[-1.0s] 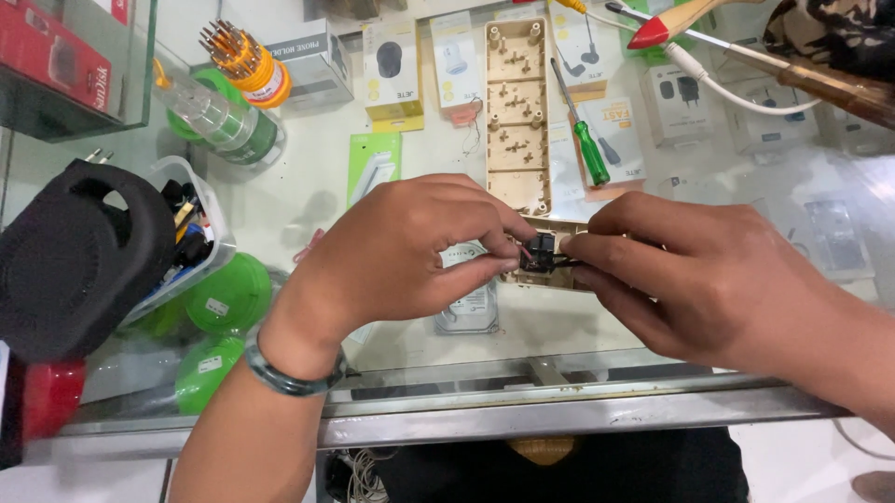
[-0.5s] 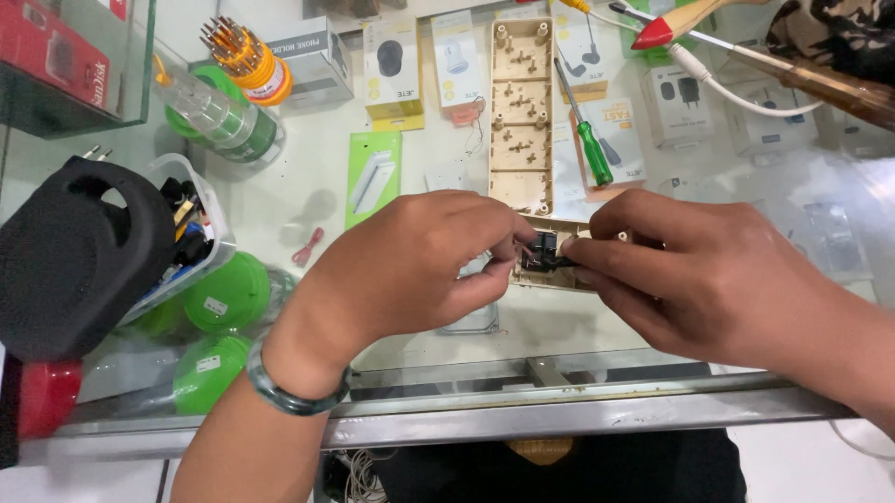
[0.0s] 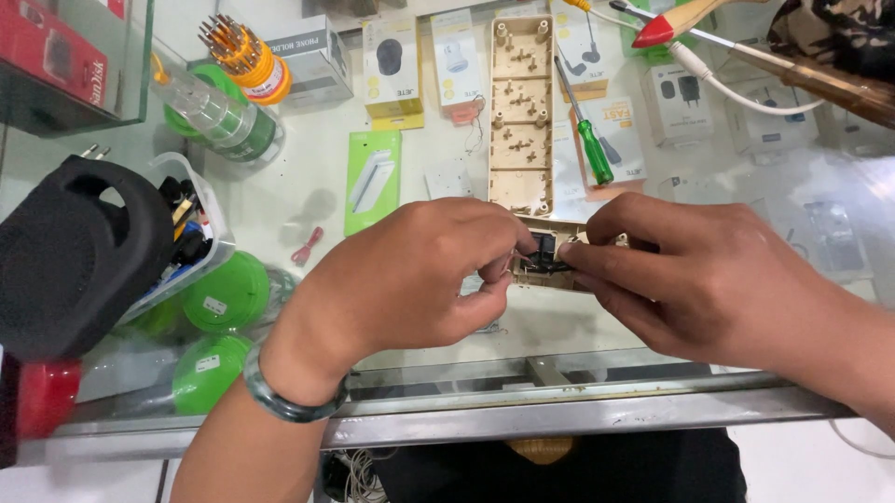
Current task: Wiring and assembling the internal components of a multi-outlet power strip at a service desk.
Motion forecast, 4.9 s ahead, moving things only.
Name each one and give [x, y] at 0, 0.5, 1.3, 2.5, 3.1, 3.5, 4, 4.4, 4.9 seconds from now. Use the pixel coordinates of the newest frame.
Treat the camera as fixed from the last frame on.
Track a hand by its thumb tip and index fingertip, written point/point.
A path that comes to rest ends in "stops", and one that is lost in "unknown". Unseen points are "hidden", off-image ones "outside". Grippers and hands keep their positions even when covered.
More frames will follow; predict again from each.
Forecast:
beige power strip housing with black switch: [615, 258] [615, 258] [619, 257] [644, 236] [647, 232] stops
black curved tweezers: [566, 267] [566, 268] [570, 271] [606, 254] [598, 294] [584, 295] [584, 285] [594, 274] [588, 271]
thin red wire: [522, 260] [530, 274] [543, 295] hidden hidden hidden hidden hidden hidden
left hand: [496, 273]/[481, 285] [513, 285]/[505, 286] [523, 278]/[536, 241] [538, 278]/[544, 232] [530, 272]/[540, 250] [533, 268]/[538, 251] [561, 283]/[539, 234] [546, 263]/[542, 208] [545, 262]/[525, 207]
right hand: [591, 270]/[572, 252] [587, 273]/[572, 252] [598, 271]/[572, 258] [598, 268]/[594, 248] [606, 262]/[579, 262] [580, 268]/[569, 265] [564, 268]/[562, 265] [573, 253]/[560, 250] [569, 251]/[566, 255]

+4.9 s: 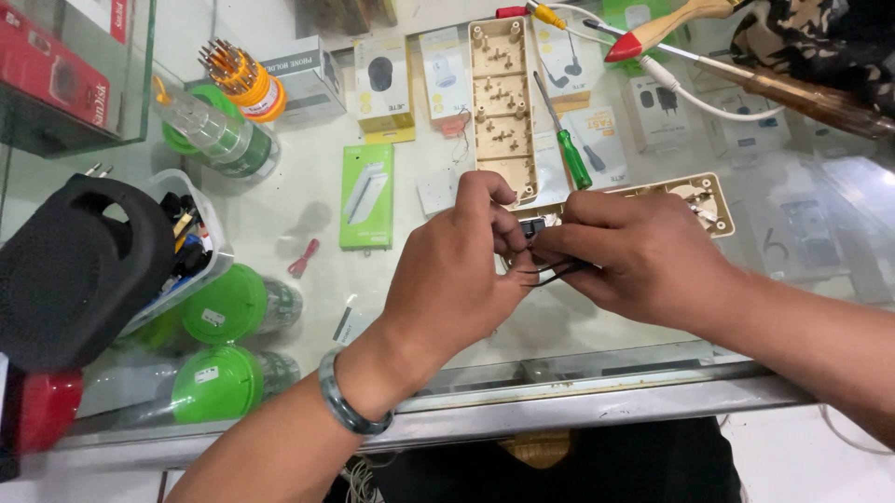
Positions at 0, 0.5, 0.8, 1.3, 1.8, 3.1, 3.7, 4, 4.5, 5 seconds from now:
black curved tweezers: [568, 267] [574, 257] [573, 252] [572, 253] [567, 254] [569, 259] [588, 251] [581, 255] [569, 229] [554, 208]
left hand: [527, 260]/[506, 208] [528, 254]/[496, 209] [498, 243]/[508, 228] [526, 246]/[523, 247] [525, 249]/[509, 259] [504, 212]/[504, 214] [518, 217]/[511, 214] [518, 211]/[515, 206] [511, 198]/[521, 186] [505, 233]/[518, 188]
right hand: [549, 248]/[546, 252] [553, 232]/[551, 242] [541, 239]/[539, 235] [544, 235]/[542, 237] [539, 233]/[536, 238] [548, 229]/[542, 239] [586, 235]/[559, 235] [579, 233]/[550, 229] [583, 225]/[535, 200] [566, 211]/[535, 190]

